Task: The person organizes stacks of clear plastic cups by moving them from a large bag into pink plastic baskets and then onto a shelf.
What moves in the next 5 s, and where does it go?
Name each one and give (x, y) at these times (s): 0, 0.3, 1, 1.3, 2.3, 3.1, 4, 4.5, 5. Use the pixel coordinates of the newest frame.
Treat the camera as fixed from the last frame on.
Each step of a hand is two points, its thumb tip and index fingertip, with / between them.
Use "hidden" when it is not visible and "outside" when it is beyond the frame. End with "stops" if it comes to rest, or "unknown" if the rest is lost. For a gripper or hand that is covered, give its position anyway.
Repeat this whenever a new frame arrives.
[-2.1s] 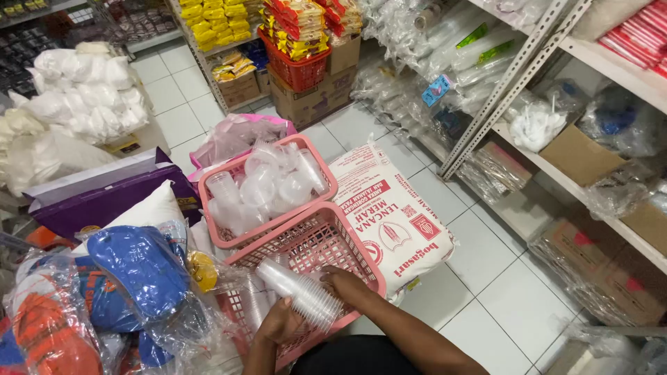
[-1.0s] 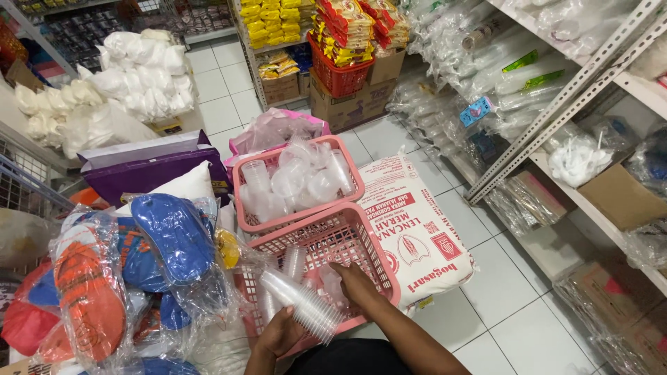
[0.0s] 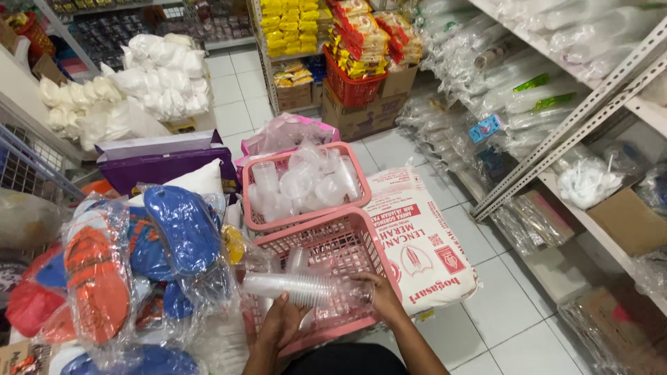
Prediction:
long stack of clear plastic cups: (290, 289) (302, 293) (294, 311) (298, 310) (317, 287) (287, 284) (294, 313) (295, 305) (302, 310)
short stack of clear plastic cups: hidden hidden hidden hidden hidden hidden (324, 273) (337, 277) (342, 288)
left hand: (286, 292)/(299, 279) (299, 300)/(305, 282) (290, 316)/(298, 301) (293, 317)/(302, 303) (318, 294)/(310, 273) (287, 296)/(284, 286) (281, 319)/(277, 302) (287, 308)/(288, 293) (291, 314)/(298, 301)
right hand: (360, 281)/(352, 279) (334, 292)/(332, 274) (344, 294)/(345, 280) (355, 277)/(354, 276) (363, 285)/(354, 272) (342, 297)/(339, 288) (324, 261)/(326, 258) (343, 271)/(345, 262) (353, 284)/(350, 273)

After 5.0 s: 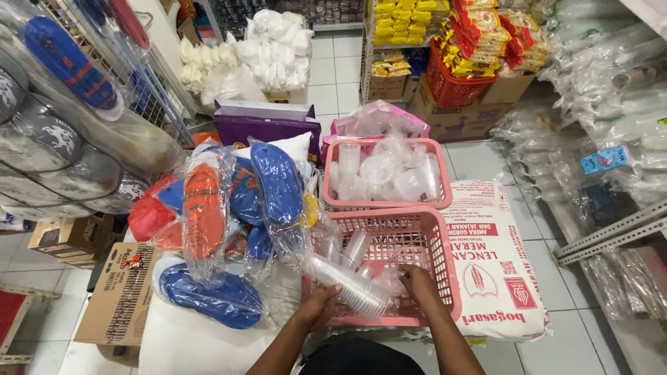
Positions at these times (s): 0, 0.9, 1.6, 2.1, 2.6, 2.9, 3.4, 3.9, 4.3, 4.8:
long stack of clear plastic cups: (349, 285) (366, 297) (354, 291) (340, 294) (347, 277) (354, 268) (353, 269) (354, 266) (349, 270) (360, 269)
short stack of clear plastic cups: (390, 279) (423, 317) hidden hidden hidden hidden hidden hidden hidden hidden
short stack of clear plastic cups: hidden hidden hidden hidden hidden hidden (399, 289) (397, 290) (400, 285) (416, 280)
left hand: (339, 286)/(346, 277) (363, 299)/(367, 286) (353, 299)/(351, 288) (333, 298)/(331, 286) (338, 278)/(345, 273) (347, 271)/(348, 263) (345, 272)/(349, 265) (350, 270)/(352, 261) (342, 273)/(350, 268) (351, 271)/(360, 263)
right hand: (401, 278)/(400, 267) (433, 315)/(423, 308) (408, 306)/(399, 303) (361, 277)/(370, 257) (403, 279)/(408, 249) (399, 289)/(396, 272) (398, 275)/(399, 276) (406, 269)/(398, 278) (416, 283)/(403, 268) (421, 278)/(410, 265)

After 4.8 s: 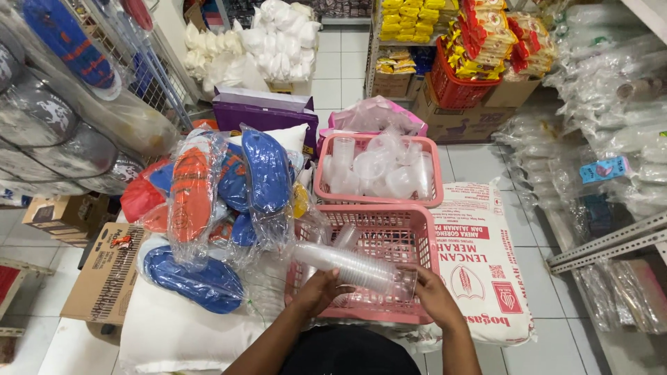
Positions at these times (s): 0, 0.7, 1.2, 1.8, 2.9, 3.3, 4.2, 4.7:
long stack of clear plastic cups: (346, 268) (349, 270) (341, 266) (334, 255) (344, 269) (335, 277) (320, 340) (273, 327)
short stack of clear plastic cups: hidden hidden hidden (362, 239) (395, 278) (416, 290) hidden hidden
left hand: (337, 269)/(347, 261) (343, 271)/(345, 260) (333, 268)/(342, 262) (323, 259)/(331, 253) (334, 274)/(341, 264) (325, 282)/(335, 270) (308, 343)/(320, 319) (262, 334)/(275, 310)
right hand: (407, 280)/(397, 266) (386, 300)/(385, 281) (384, 268)/(383, 244) (357, 262)/(350, 249) (409, 277)/(401, 262) (443, 289)/(440, 274) outside/(366, 349) (382, 274)/(397, 245)

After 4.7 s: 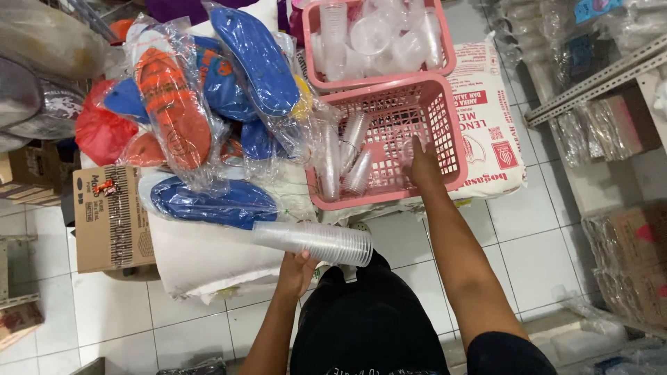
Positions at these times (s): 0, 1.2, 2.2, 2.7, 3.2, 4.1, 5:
long stack of clear plastic cups: (313, 242) (319, 190) (314, 189) (314, 199) (334, 200) (474, 193) (416, 159)
clear plastic cup: (411, 152) (369, 162) (368, 166) hidden hidden hidden hidden
short stack of clear plastic cups: (359, 172) hidden hidden (366, 158) (403, 173) (552, 243) hidden
left hand: (307, 251)/(308, 226) (316, 202)/(311, 181) (314, 197)/(308, 182) (310, 208)/(302, 192) (326, 206)/(324, 189) (469, 193)/(478, 183) (409, 155)/(419, 146)
right hand: (402, 168)/(415, 134) (376, 178)/(377, 164) (380, 163)/(362, 160) (354, 189)/(354, 164) (411, 171)/(409, 159) (571, 253)/(571, 241) (478, 187)/(466, 175)

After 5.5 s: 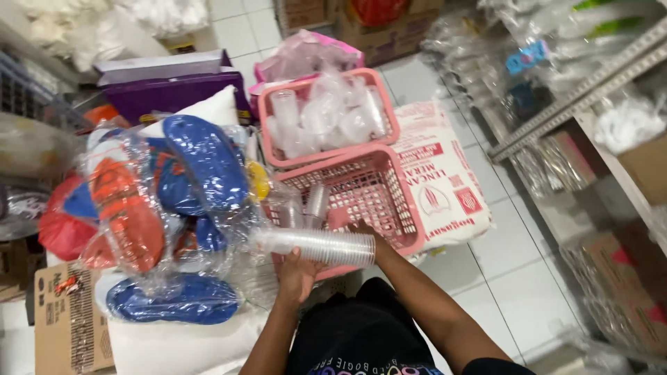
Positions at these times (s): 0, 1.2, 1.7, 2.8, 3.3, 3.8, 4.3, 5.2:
long stack of clear plastic cups: (316, 247) (306, 254) (319, 269) (313, 270) (310, 271) (302, 257) (299, 250) (272, 263)
short stack of clear plastic cups: hidden hidden (374, 233) (382, 211) (376, 213) (404, 244) hidden hidden
left hand: (298, 250)/(294, 233) (286, 257)/(300, 238) (299, 272)/(314, 254) (294, 275)/(307, 250) (297, 278)/(300, 251) (287, 267)/(299, 241) (284, 266)/(289, 241) (262, 279)/(252, 258)
right hand: (345, 238)/(342, 236) (319, 250)/(321, 252) (390, 226)/(388, 217) (400, 208)/(400, 197) (401, 215)/(398, 206) (408, 231)/(409, 225) (355, 221)/(347, 211) (349, 230)/(348, 215)

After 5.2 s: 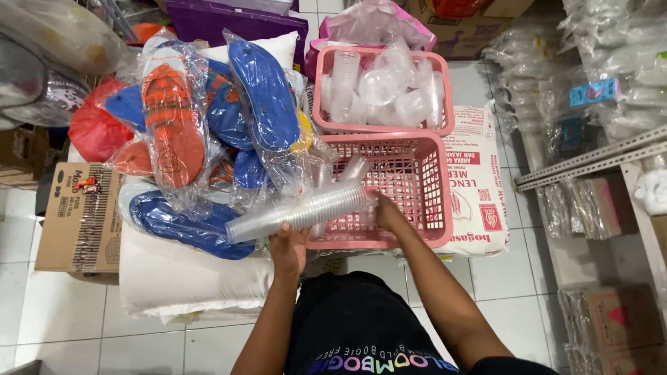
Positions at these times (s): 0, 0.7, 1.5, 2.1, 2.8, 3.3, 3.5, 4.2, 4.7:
long stack of clear plastic cups: (297, 214) (358, 217) (346, 252) (385, 243) (398, 212) (386, 205) (387, 206) (410, 239) (349, 289)
short stack of clear plastic cups: (365, 211) (442, 214) hidden hidden hidden hidden hidden hidden hidden
short stack of clear plastic cups: (353, 172) (353, 172) (350, 185) (369, 198) (412, 183) (448, 170) (506, 151) (474, 202) hidden
left hand: (286, 226)/(277, 204) (336, 225)/(348, 208) (317, 258)/(326, 243) (355, 227)/(369, 222) (371, 202)/(378, 196) (362, 211)/(366, 192) (366, 218)/(370, 193) (395, 262)/(390, 228) (340, 327)/(324, 291)
right hand: (370, 206)/(371, 192) (435, 219)/(430, 196) (365, 164)/(364, 160) (385, 192)/(389, 188) (400, 209)/(393, 207) (464, 166)/(456, 158) (508, 156)/(502, 146) (480, 197)/(465, 191) (398, 176)/(388, 173)

